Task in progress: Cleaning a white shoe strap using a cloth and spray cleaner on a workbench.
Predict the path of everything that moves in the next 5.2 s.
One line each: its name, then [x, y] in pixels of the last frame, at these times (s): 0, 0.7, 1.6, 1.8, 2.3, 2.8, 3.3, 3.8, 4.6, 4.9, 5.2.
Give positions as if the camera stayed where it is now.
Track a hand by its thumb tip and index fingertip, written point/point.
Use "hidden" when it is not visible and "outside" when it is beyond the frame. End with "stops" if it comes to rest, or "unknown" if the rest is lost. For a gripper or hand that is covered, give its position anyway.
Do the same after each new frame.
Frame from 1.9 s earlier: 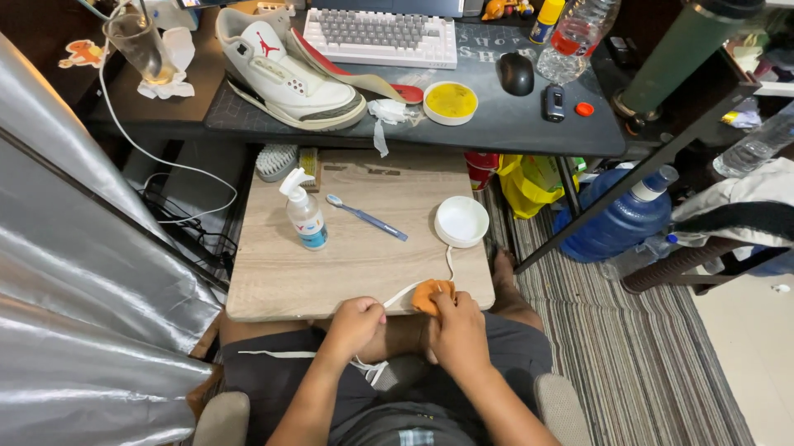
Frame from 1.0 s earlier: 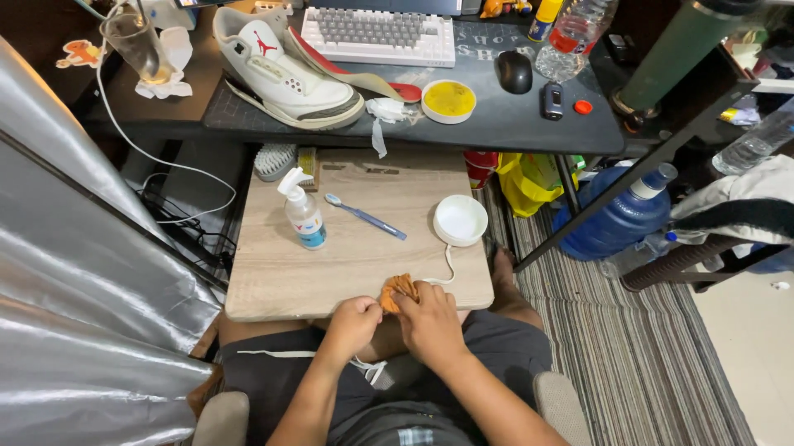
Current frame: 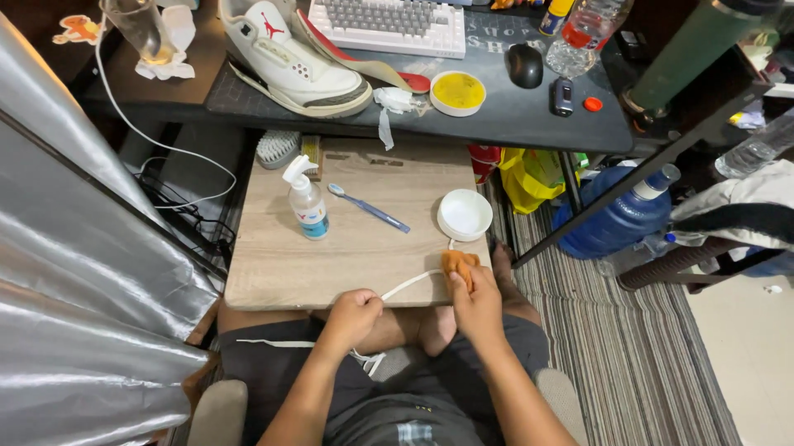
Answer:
orange cloth: [459, 265] [429, 267] [416, 303] [420, 309] [417, 320] [435, 303] [421, 333] [430, 326] [439, 304] [437, 311] [453, 279]
white shoelace: [383, 299] [382, 300] [381, 360] [381, 360] [381, 360] [381, 360] [381, 360] [381, 360] [381, 360] [381, 360] [395, 312]
left hand: [377, 304]/[382, 314] [376, 306]/[381, 314] [410, 305]/[410, 296] [420, 316]/[390, 322] [419, 325]/[425, 308] [446, 339]/[428, 275] [402, 281]/[388, 307] [437, 335]/[429, 307] [446, 348]/[451, 314] [434, 345]/[443, 316] [423, 322]/[396, 308]
right hand: [456, 275]/[456, 267] [424, 281]/[429, 272] [429, 289]/[424, 282] [418, 297]/[424, 295] [427, 292]/[421, 298] [462, 269]/[439, 292] [433, 334]/[434, 340] [434, 325]/[434, 331] [447, 298]/[448, 285] [435, 312]/[428, 292] [442, 292]/[440, 281]

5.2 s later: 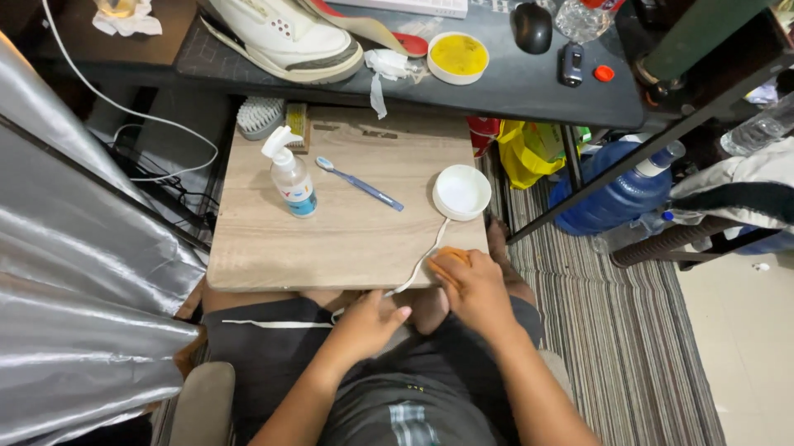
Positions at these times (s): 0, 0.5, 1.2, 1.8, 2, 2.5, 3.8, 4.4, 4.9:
orange cloth: [448, 260] [420, 263] [405, 267] [435, 243] [418, 259] [397, 271] [416, 252] [419, 250] [398, 270]
white shoelace: [387, 295] [394, 284] [385, 284] [396, 279] [394, 281] [386, 280] [394, 280] [401, 282] [388, 277]
left hand: [415, 305]/[388, 289] [393, 281]/[392, 297] [390, 287]/[383, 306] [389, 285]/[388, 301] [389, 283]/[390, 297] [387, 284]/[386, 300] [385, 289]/[374, 304] [402, 287]/[396, 294] [390, 278]/[389, 292]
right hand: [436, 273]/[434, 262] [409, 281]/[406, 275] [397, 281]/[394, 281] [425, 262]/[428, 247] [408, 278]/[399, 263] [399, 281]/[397, 266] [414, 255]/[419, 255] [420, 259]/[419, 246] [400, 280]/[397, 267]

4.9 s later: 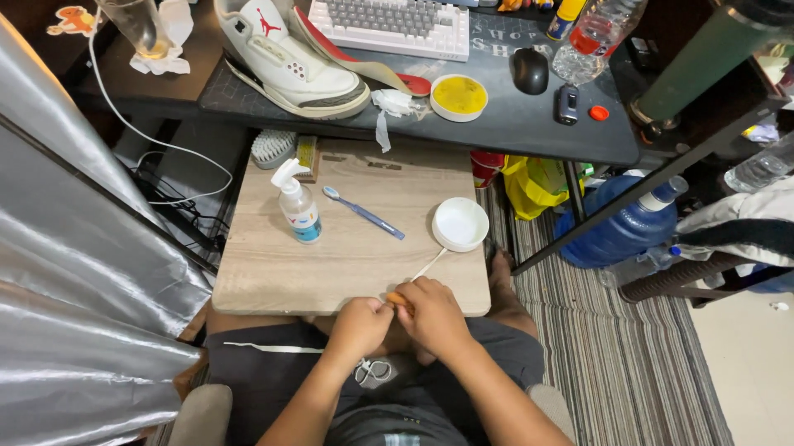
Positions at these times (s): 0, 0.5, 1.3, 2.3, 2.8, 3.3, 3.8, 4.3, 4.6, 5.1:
orange cloth: [397, 299] [396, 296] [392, 298] [416, 277] [395, 299] [433, 265] [454, 281] [371, 351] [424, 284] [404, 289]
white shoelace: [387, 306] [389, 305] [386, 306] [391, 307] [386, 309] [391, 307] [393, 285] [381, 290] [391, 306] [393, 308]
left hand: [390, 307]/[388, 321] [389, 308]/[386, 323] [392, 314]/[390, 329] [390, 314]/[386, 328] [389, 311]/[385, 326] [389, 312]/[384, 328] [391, 281]/[399, 296] [382, 292]/[391, 297] [390, 311]/[394, 320] [388, 312]/[391, 324]
right hand: [399, 309]/[397, 295] [397, 306]/[397, 292] [395, 307]/[394, 294] [417, 288]/[417, 276] [391, 307]/[390, 296] [432, 271]/[435, 261] [452, 286]/[476, 284] [368, 359]/[378, 327] [419, 291]/[424, 270] [407, 302]/[404, 285]

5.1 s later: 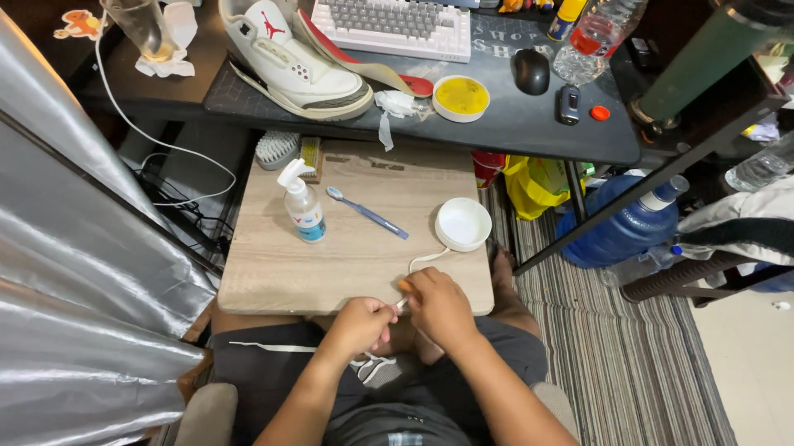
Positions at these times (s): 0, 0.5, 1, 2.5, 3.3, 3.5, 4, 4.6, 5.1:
orange cloth: [407, 287] [399, 299] [401, 294] [420, 290] [433, 278] [437, 277] [414, 291] [398, 303] [424, 288]
white shoelace: [397, 306] [388, 308] [393, 309] [393, 310] [387, 330] [390, 321] [388, 316] stops
left hand: [392, 311]/[395, 323] [394, 313]/[393, 328] [390, 314]/[387, 330] [386, 312]/[385, 323] [388, 326]/[392, 337] [387, 320]/[390, 331] [388, 317]/[382, 329] [388, 310]/[380, 329] [386, 314]/[375, 331]
right hand: [410, 301]/[407, 284] [398, 309]/[396, 293] [402, 304]/[403, 293] [418, 291]/[420, 283] [429, 277]/[435, 267] [432, 276]/[438, 265] [410, 288]/[414, 279] [398, 312]/[397, 296] [426, 285]/[428, 280]

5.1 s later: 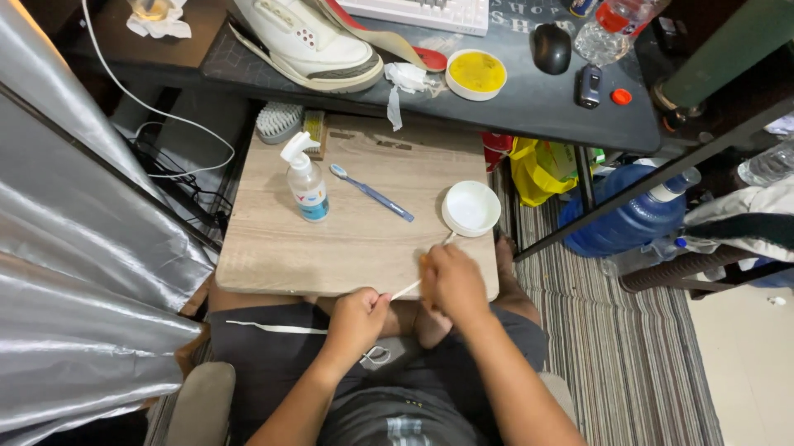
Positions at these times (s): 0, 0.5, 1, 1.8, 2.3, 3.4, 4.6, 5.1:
orange cloth: [427, 273] [475, 269] [433, 271] [412, 278] [404, 266] [434, 254] [456, 250] [450, 246]
white shoelace: [391, 297] [379, 295] [372, 288] [390, 282] stops
left hand: [387, 297]/[376, 315] [374, 293]/[378, 309] [373, 294]/[372, 290] [389, 285]/[387, 297] [386, 282]/[387, 300] [389, 281]/[383, 290] [387, 283]/[382, 298] [387, 284]/[381, 298]
right hand: [429, 270]/[431, 265] [483, 251]/[480, 238] [434, 282]/[431, 267] [411, 306]/[405, 289] [401, 291]/[398, 279] [435, 268]/[434, 260] [451, 265]/[445, 254] [449, 253]/[449, 246]

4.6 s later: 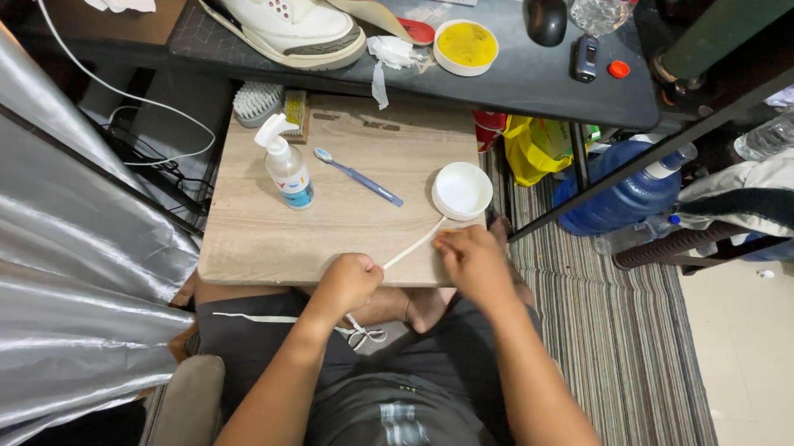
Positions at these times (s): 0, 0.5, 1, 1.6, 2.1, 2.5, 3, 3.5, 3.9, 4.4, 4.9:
orange cloth: [447, 235] [441, 230] [395, 258] [434, 228] [378, 267] [432, 235] [373, 265] [424, 225] [431, 225] stops
white shoelace: [382, 268] [382, 270] [378, 268] [366, 277] [361, 280] [357, 279] [356, 282] [354, 283] [350, 287] [318, 303] [342, 298]
left hand: [378, 270]/[372, 285] [377, 271]/[372, 286] [381, 271]/[373, 289] [360, 285]/[365, 295] [358, 282]/[357, 296] [352, 285]/[356, 297] [352, 289]/[353, 299] [350, 288]/[353, 299] [346, 294]/[348, 307] [299, 318]/[302, 332] [359, 304]/[347, 306]
right hand: [442, 251]/[435, 240] [440, 238]/[440, 231] [391, 274]/[388, 266] [431, 238]/[430, 231] [377, 285]/[373, 277] [433, 237]/[433, 232] [369, 281]/[366, 276] [421, 234]/[420, 229] [429, 232]/[428, 226] [430, 235]/[430, 229] [429, 240]/[428, 232]

